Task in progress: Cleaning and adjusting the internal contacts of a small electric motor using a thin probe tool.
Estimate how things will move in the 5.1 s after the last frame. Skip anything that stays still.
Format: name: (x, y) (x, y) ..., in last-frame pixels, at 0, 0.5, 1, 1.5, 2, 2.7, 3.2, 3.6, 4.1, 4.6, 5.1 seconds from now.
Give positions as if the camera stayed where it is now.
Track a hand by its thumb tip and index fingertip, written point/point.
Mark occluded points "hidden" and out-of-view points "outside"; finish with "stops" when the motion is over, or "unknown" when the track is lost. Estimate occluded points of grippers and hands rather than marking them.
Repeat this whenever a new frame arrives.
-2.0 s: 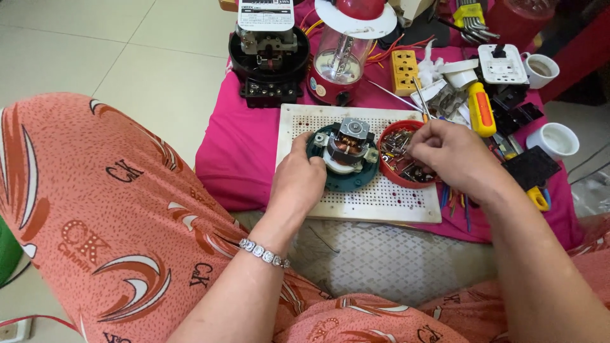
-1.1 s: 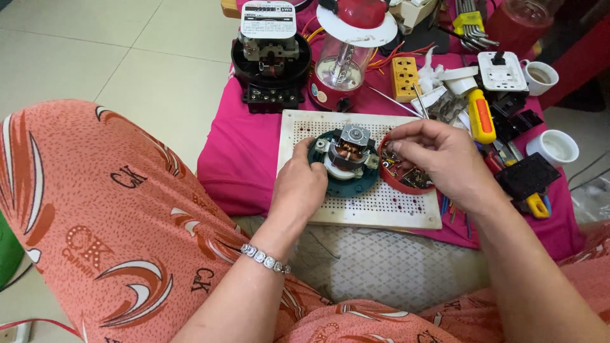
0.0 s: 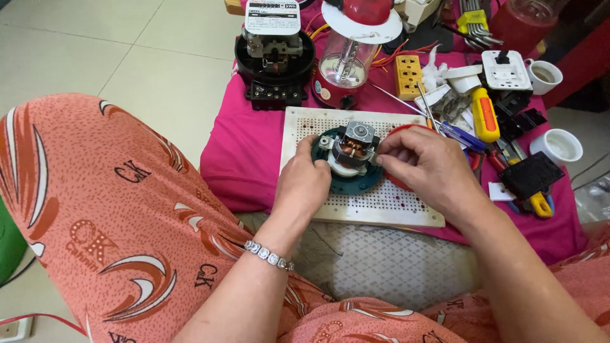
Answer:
small electric motor on teal round base: (350, 158) (349, 158) (348, 159) (349, 159) (348, 159) (349, 159) (348, 160) (348, 159) (352, 164) (355, 178) (355, 180)
left hand: (319, 164)/(315, 138) (317, 164)/(315, 139) (319, 165)/(316, 139) (319, 165)/(316, 139) (318, 166)/(316, 140) (321, 166)/(318, 138) (318, 167)/(316, 141) (324, 167)/(319, 141) (315, 160)/(322, 153) (320, 175)/(319, 165) (319, 161)/(323, 160)

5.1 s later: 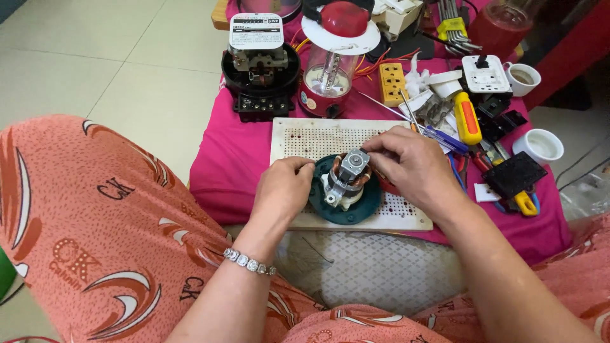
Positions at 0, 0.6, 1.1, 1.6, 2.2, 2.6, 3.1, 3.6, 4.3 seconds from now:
small electric motor on teal round base: (345, 185) (342, 179) (336, 160) stops
left hand: (308, 168)/(313, 166) (302, 166)/(305, 166) (303, 170)/(299, 155) stops
right hand: (372, 158)/(364, 152) (433, 138)/(422, 132) (461, 161)/(431, 159) (459, 160)/(426, 164) (445, 166)/(410, 164) (434, 162)/(401, 160) (437, 161)/(407, 161) (432, 162)/(399, 157) (441, 173)/(407, 176)

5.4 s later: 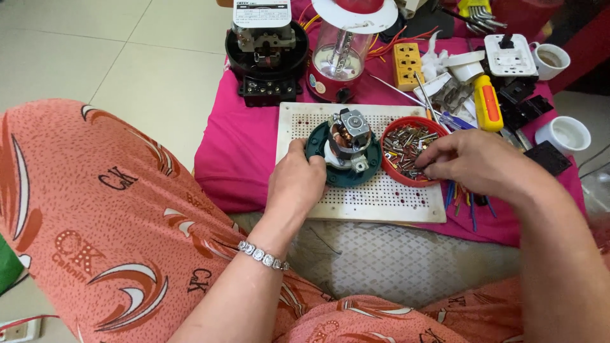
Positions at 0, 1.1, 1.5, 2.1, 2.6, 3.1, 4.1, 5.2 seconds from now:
small metal screw: hidden (411, 145) (396, 142) (395, 143) (399, 140) hidden hidden hidden
left hand: (311, 160)/(304, 144) (308, 162)/(307, 143) (311, 170)/(308, 140) (304, 153)/(314, 132) (307, 141)/(316, 132) (303, 144)/(310, 137) (309, 136)/(314, 133) (314, 141)/(315, 138)
right hand: (431, 174)/(422, 170) (418, 149)/(411, 144) (408, 146)/(398, 139) (404, 145)/(394, 139) (408, 145)/(400, 140) (410, 150)/(407, 147) (375, 138)/(370, 130) (371, 134)/(360, 127)

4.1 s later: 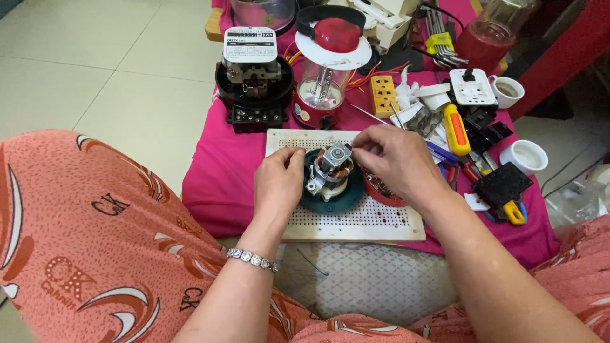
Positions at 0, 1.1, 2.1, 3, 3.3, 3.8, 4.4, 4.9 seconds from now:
small electric motor on teal round base: (332, 177) (330, 176) (334, 179) (327, 164) stops
small metal screw: hidden hidden (366, 161) hidden hidden (353, 171) (351, 170) (345, 172)
left hand: (297, 155)/(303, 152) (303, 159)/(303, 157) (299, 164)/(299, 167) (345, 186)/(290, 153) (342, 182)/(289, 152) (342, 183)/(290, 151) (336, 181)/(289, 151) (335, 181)/(289, 149)
right hand: (360, 156)/(355, 150) (355, 153)/(345, 146) (375, 166)/(370, 154) (367, 172)/(365, 165) (364, 173)/(361, 165) (359, 175)/(356, 168) (358, 174)/(355, 167) (352, 176)/(349, 168)

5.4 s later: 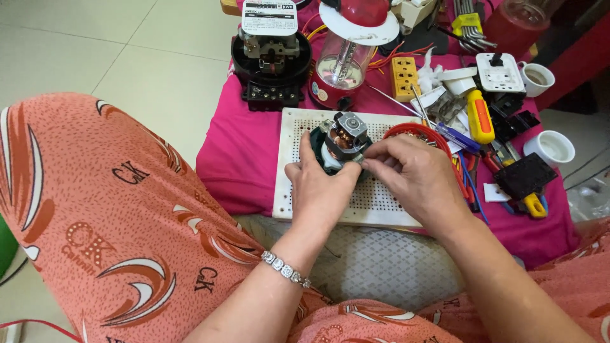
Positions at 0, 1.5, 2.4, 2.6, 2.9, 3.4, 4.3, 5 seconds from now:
small electric motor on teal round base: (343, 146) (343, 147) (343, 150) (343, 152) (338, 155) (343, 161) (344, 167) (349, 176)
left hand: (353, 167)/(304, 132) (344, 173)/(302, 133) (326, 150)/(304, 135) (311, 130)/(315, 126) (304, 145)/(310, 138) (303, 155)/(311, 152) (308, 157)/(309, 154) (312, 157)/(315, 159)
right hand: (371, 166)/(368, 158) (372, 167)/(368, 157) (371, 165)/(368, 158) (368, 166)/(369, 157) (369, 164)/(365, 155) (377, 151)/(373, 141) (370, 141)/(366, 138) (366, 142)/(360, 138)

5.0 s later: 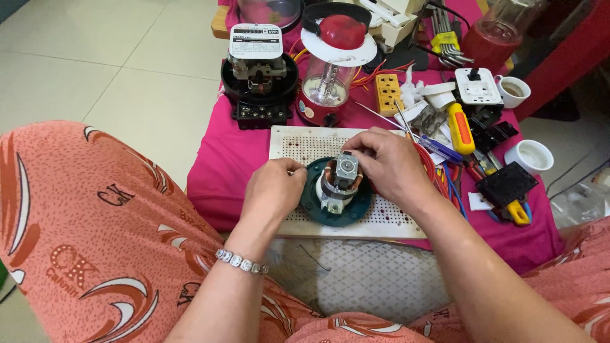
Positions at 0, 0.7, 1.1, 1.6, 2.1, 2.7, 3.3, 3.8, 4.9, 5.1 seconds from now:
small electric motor on teal round base: (336, 189) (329, 177) (316, 160) (315, 162) (320, 160) (323, 158) stops
left hand: (299, 172)/(303, 173) (295, 171)/(295, 168) (306, 181)/(284, 161) (291, 172)/(283, 152) (303, 177)/(289, 156) stops
right hand: (351, 156)/(344, 152) (353, 155)/(346, 147) (370, 158)/(363, 150) (383, 171)/(378, 167) (394, 183)/(390, 183) (395, 182)/(391, 183) stops

